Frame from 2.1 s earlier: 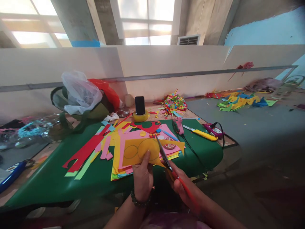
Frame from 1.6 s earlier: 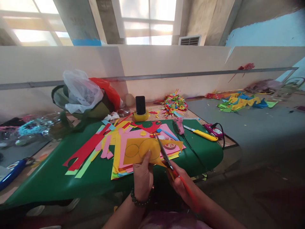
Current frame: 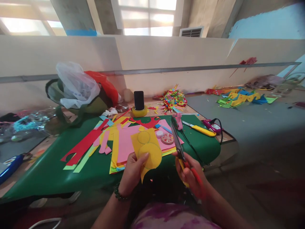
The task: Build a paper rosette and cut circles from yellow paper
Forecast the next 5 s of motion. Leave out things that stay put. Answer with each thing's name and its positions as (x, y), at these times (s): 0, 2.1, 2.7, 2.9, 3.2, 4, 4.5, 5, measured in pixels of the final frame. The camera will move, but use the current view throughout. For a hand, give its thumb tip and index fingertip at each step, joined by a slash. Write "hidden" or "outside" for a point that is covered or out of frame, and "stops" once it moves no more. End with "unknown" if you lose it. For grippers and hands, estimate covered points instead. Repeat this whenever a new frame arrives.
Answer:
red-handled scissors: (183, 160) (164, 166) (162, 166) (162, 166) (162, 167) (163, 168) stops
yellow paper with two joined circles: (146, 149) (141, 139) (140, 138) (139, 138) (138, 139) (138, 141) (136, 142) (135, 142)
left hand: (151, 153)/(152, 151) (144, 142)/(143, 139) (142, 142)/(141, 137) (142, 142)/(141, 138) (142, 142)/(140, 138) (142, 144)/(137, 139) (142, 144)/(136, 141) (142, 145)/(134, 141)
right hand: (181, 167)/(170, 156) (164, 180)/(153, 153) (163, 181)/(151, 153) (162, 182)/(151, 153) (162, 182)/(150, 153) (164, 182)/(153, 164) (164, 185)/(154, 169) (165, 186)/(156, 172)

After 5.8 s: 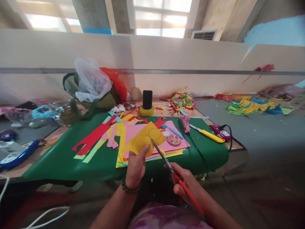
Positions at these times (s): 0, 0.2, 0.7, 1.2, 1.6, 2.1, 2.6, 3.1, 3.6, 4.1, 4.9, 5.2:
yellow paper with two joined circles: (144, 141) (144, 141) (144, 141) (144, 141) (144, 142) (145, 143) (145, 144) (145, 144) (146, 145) stops
left hand: (149, 142)/(144, 139) (149, 143)/(144, 140) (151, 143)/(147, 139) (152, 143)/(148, 141) (153, 144)/(149, 142) (152, 141)/(150, 140) (153, 142)/(151, 141) (152, 144)/(152, 142) stops
right hand: (175, 190)/(163, 172) (175, 190)/(163, 172) (175, 188)/(164, 172) (174, 184)/(164, 169) (174, 183)/(166, 172) (175, 185)/(165, 169) (175, 183)/(165, 171) (176, 185)/(165, 170) (176, 184)/(165, 171) (176, 188)/(168, 175) (175, 185)/(167, 173) (175, 184)/(168, 174)

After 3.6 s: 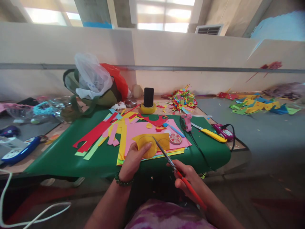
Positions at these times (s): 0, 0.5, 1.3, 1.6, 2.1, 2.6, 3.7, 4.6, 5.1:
red-handled scissors: (175, 169) (174, 170) (175, 168) (175, 169) (174, 169) (174, 170) (174, 170) (173, 169) (165, 139)
yellow paper with two joined circles: (147, 144) (146, 145) (146, 145) (146, 145) (146, 146) (145, 146) (143, 149) (142, 150) (137, 119)
left hand: (153, 142)/(153, 141) (151, 142)/(151, 141) (153, 142)/(152, 142) (152, 142)/(152, 142) (151, 141)/(151, 142) (150, 142)/(150, 143) (150, 142)/(149, 143) (152, 145)/(150, 146) (146, 119)/(142, 119)
right hand: (177, 184)/(166, 169) (177, 188)/(168, 173) (176, 184)/(168, 171) (176, 183)/(168, 172) (172, 183)/(167, 172) (171, 189)/(169, 174) (164, 184)/(168, 174) (164, 184)/(167, 171) (156, 144)/(159, 137)

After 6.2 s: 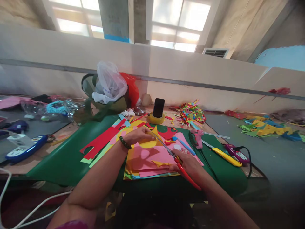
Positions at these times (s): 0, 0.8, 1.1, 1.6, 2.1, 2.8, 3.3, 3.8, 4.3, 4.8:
red-handled scissors: (174, 156) (176, 159) (176, 161) (177, 161) (177, 161) (200, 169) (199, 174) (207, 174) (191, 180) (196, 188)
yellow paper with two joined circles: (149, 140) (148, 145) (148, 146) (148, 147) (148, 147) (141, 139) (144, 140) stops
yellow paper piece with one small circle: (158, 142) (158, 142) (158, 142) (158, 142) (158, 142) (158, 142) (160, 139) (164, 122) (184, 148) (196, 159)
left hand: (158, 141)/(154, 141) (158, 145)/(157, 146) (158, 147)/(159, 147) (157, 147)/(157, 147) (156, 147)/(155, 146) (146, 134)/(145, 133) (154, 145)/(152, 137) (156, 128)/(148, 126) (173, 152)/(166, 149) (182, 159)/(178, 157)
right hand: (166, 165)/(168, 156) (171, 170)/(170, 158) (170, 171)/(170, 158) (171, 171)/(172, 157) (171, 169)/(171, 157) (196, 175)/(189, 162) (197, 181)/(187, 166) (216, 194)/(192, 166) (202, 207)/(177, 170) (209, 211)/(176, 171)

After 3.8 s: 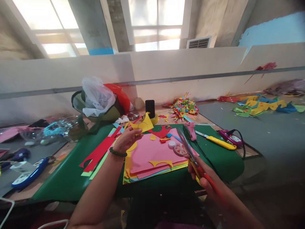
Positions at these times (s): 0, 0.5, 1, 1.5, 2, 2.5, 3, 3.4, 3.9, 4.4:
red-handled scissors: (195, 163) (182, 172) (186, 178) (187, 180) (186, 179) (186, 180) (186, 180) (186, 180) (187, 182) (188, 184)
yellow paper piece with one small circle: (142, 125) (155, 144) (163, 150) (166, 152) (166, 154) (165, 154) (164, 155) (163, 155) (163, 157) (162, 158)
left hand: (144, 130)/(138, 130) (162, 149)/(156, 148) (170, 154)/(167, 154) (173, 156)/(172, 156) (174, 158)/(170, 156) (172, 155)/(167, 151) (172, 156)/(167, 150) (171, 157)/(166, 151) (170, 158)/(166, 152) (167, 158)/(166, 155)
right hand: (202, 181)/(184, 159) (188, 195)/(170, 165) (195, 197)/(170, 167) (198, 198)/(169, 166) (198, 198)/(170, 167) (196, 197)/(170, 172) (195, 197)/(173, 178) (194, 198)/(174, 180) (195, 199)/(174, 179) (197, 205)/(176, 182)

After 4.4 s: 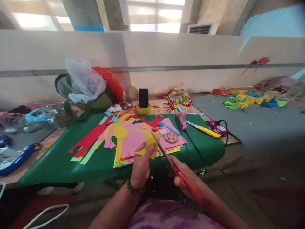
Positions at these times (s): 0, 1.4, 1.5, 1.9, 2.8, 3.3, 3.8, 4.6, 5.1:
red-handled scissors: (173, 165) (176, 168) (177, 168) (178, 170) (177, 172) stops
yellow paper piece with one small circle: (151, 144) (149, 147) (149, 147) (148, 148) (147, 151) stops
left hand: (156, 143)/(155, 141) (156, 147)/(155, 146) (156, 147)/(155, 146) (155, 149)/(154, 149) (155, 151)/(153, 155) (153, 151)/(150, 153) (154, 152)/(151, 154) (154, 153)/(152, 155) (153, 151)/(152, 152)
right hand: (178, 181)/(163, 165) (179, 183)/(167, 170) (180, 184)/(168, 170) (173, 184)/(170, 173) (171, 189)/(170, 176) (181, 189)/(170, 176) (181, 192)/(171, 178) (183, 189)/(169, 175) (170, 188)/(168, 174)

